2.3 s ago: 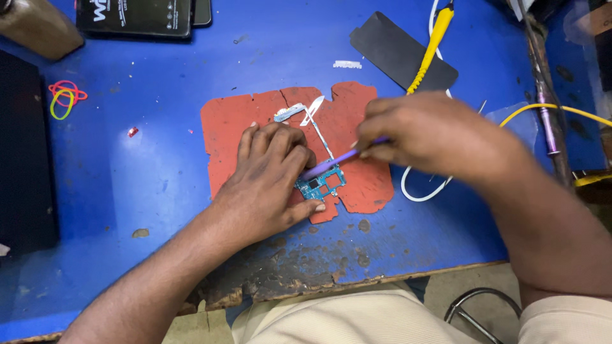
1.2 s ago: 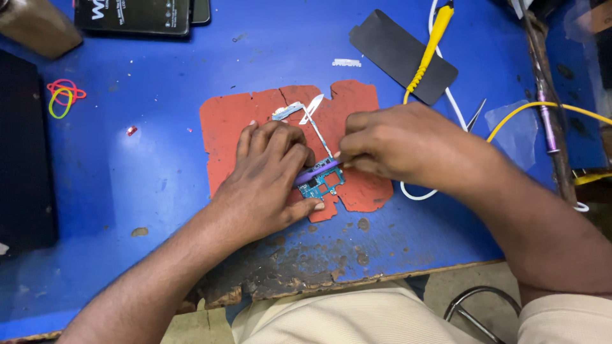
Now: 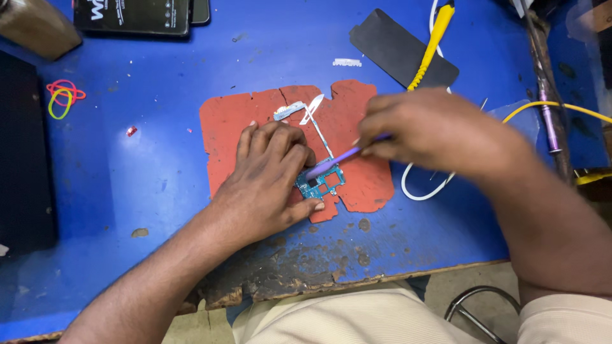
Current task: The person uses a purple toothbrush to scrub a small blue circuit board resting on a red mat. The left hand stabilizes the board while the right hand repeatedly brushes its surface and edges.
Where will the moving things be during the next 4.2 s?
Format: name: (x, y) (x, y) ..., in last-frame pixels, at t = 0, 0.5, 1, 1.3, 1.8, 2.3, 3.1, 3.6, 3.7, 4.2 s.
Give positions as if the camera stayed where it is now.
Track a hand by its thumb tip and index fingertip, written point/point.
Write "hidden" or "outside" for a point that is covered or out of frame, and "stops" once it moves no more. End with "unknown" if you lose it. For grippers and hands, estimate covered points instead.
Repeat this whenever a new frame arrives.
purple toothbrush: (349, 153) (348, 152) (341, 158) (340, 160) (351, 155) (339, 167) (340, 161) (351, 151) (342, 158) (345, 156)
right hand: (370, 156)/(365, 144) (369, 157)/(363, 147) (372, 157)/(365, 146) (365, 159)/(356, 147) (374, 160)/(368, 149) (367, 168)/(358, 157) (368, 163)/(359, 153) (371, 161)/(362, 149) (370, 162)/(358, 151) (367, 163)/(358, 151)

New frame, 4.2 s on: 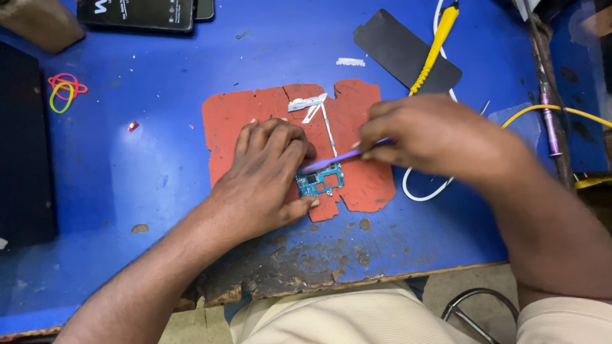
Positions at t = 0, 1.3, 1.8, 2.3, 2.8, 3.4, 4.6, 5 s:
purple toothbrush: (347, 156) (339, 165) (355, 159) (342, 168) (352, 169) (333, 180) (358, 155) (364, 149)
right hand: (369, 163)/(360, 151) (372, 167)/(359, 155) (375, 169)/(364, 156) (368, 173)/(358, 161) (370, 176)/(360, 162) (369, 181)/(356, 169) (376, 159)/(367, 148) (381, 156)/(369, 141)

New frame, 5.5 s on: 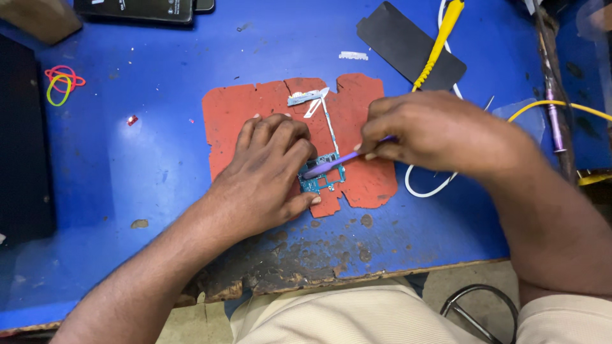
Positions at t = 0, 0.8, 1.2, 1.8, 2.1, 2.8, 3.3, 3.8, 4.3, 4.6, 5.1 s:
purple toothbrush: (350, 157) (368, 139) (360, 148) (351, 150) (346, 152) (348, 151) (337, 161) (353, 147) (337, 166) (339, 167) (357, 164)
right hand: (387, 155)/(377, 145) (384, 150)/(375, 139) (385, 155)/(374, 142) (361, 163)/(352, 153) (366, 162)/(358, 153) (374, 158)/(355, 152) (377, 161)/(357, 156) (378, 155)/(359, 148) (380, 166)/(363, 159) (374, 170)/(356, 159) (377, 175)/(364, 160)

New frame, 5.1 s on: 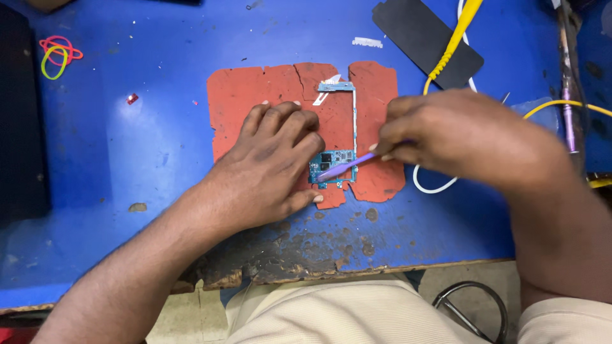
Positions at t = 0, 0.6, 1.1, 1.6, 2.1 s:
purple toothbrush: (364, 159) (368, 159) (351, 153) (356, 147) (361, 145)
right hand: (385, 170)/(372, 155) (385, 172)/(375, 158) (378, 158)/(363, 145) (381, 156)/(369, 143) (378, 159)/(364, 144)

